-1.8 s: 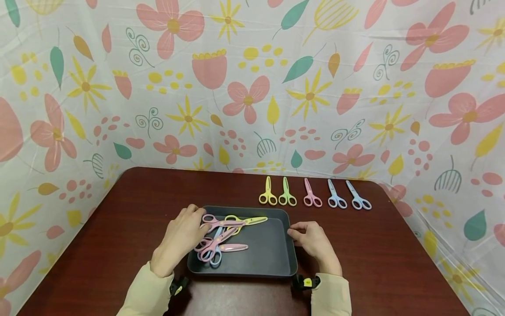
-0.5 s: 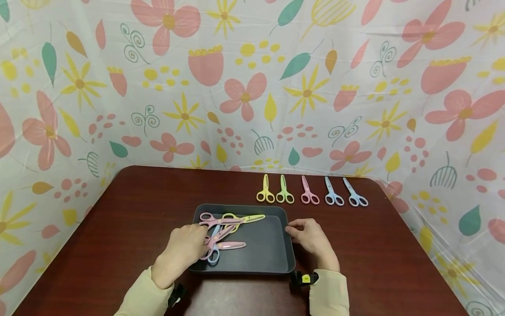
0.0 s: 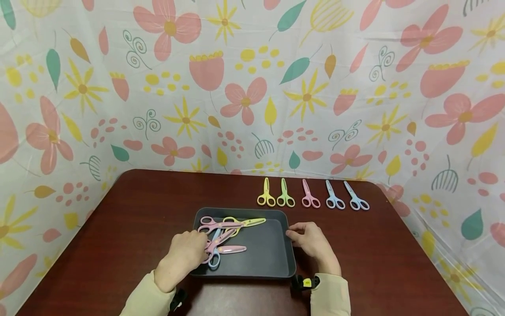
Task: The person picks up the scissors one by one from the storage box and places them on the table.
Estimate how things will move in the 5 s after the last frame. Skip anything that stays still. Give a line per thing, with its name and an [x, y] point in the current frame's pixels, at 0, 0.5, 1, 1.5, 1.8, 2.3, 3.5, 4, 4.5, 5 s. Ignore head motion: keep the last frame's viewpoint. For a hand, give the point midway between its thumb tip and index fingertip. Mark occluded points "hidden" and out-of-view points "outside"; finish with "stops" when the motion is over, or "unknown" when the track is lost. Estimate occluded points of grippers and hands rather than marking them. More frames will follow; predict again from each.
pink scissors: [219, 240] [220, 241] [219, 241] [220, 244] [223, 247] [226, 244] [227, 222] [228, 207] [232, 193] [234, 187]
left hand: [212, 253] [211, 253] [210, 254] [211, 256] [216, 257] [220, 251] [223, 230] [225, 217] [230, 205] [235, 200]

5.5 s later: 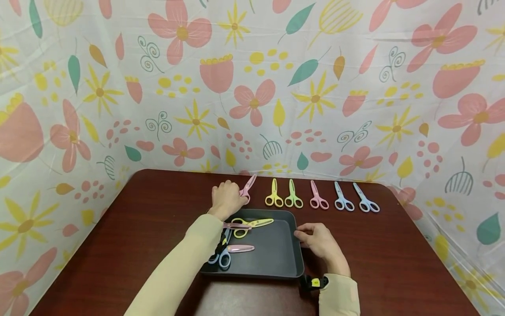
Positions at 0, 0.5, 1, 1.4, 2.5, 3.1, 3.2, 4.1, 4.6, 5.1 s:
left hand: [249, 200] [255, 198] [259, 199] [262, 201] [262, 200] [262, 198] [261, 197] [252, 197] [241, 212] [230, 225]

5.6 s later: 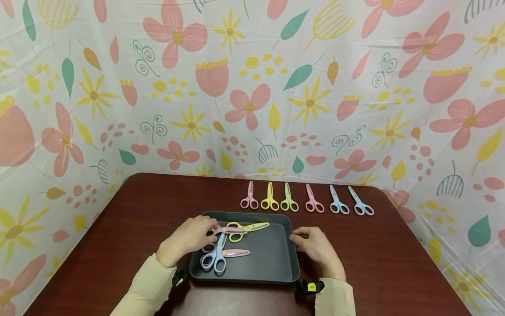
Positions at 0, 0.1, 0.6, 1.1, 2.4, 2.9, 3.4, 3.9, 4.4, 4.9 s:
pink scissors: [224, 230] [223, 229] [222, 228] [223, 230] [226, 229] [229, 222] [226, 217] [222, 210] [217, 201] [221, 195]
left hand: [226, 235] [226, 234] [220, 230] [219, 233] [221, 234] [223, 230] [222, 228] [220, 223] [217, 212] [223, 207]

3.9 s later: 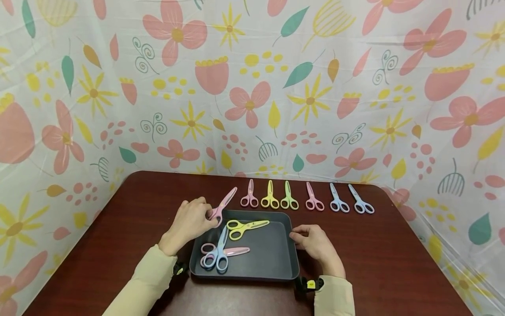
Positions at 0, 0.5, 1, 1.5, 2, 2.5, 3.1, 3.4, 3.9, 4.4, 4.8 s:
pink scissors: [221, 207] [217, 197] [222, 191] [226, 190] [227, 191] stops
left hand: [220, 221] [217, 210] [223, 205] [229, 202] [230, 201] [231, 201] [235, 201] stops

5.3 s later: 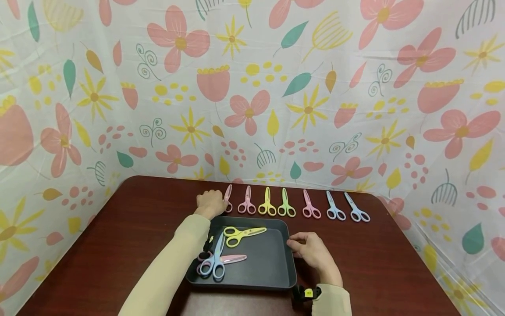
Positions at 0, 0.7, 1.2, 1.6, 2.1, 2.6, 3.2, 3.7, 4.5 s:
yellow scissors: [243, 233] [243, 233] [243, 233] [243, 233] [244, 233] [244, 233] [246, 234] [248, 231] [242, 214]
left hand: [232, 203] [236, 208] [244, 223] [241, 233] [240, 237] [239, 239] [242, 240] [242, 236] [237, 224]

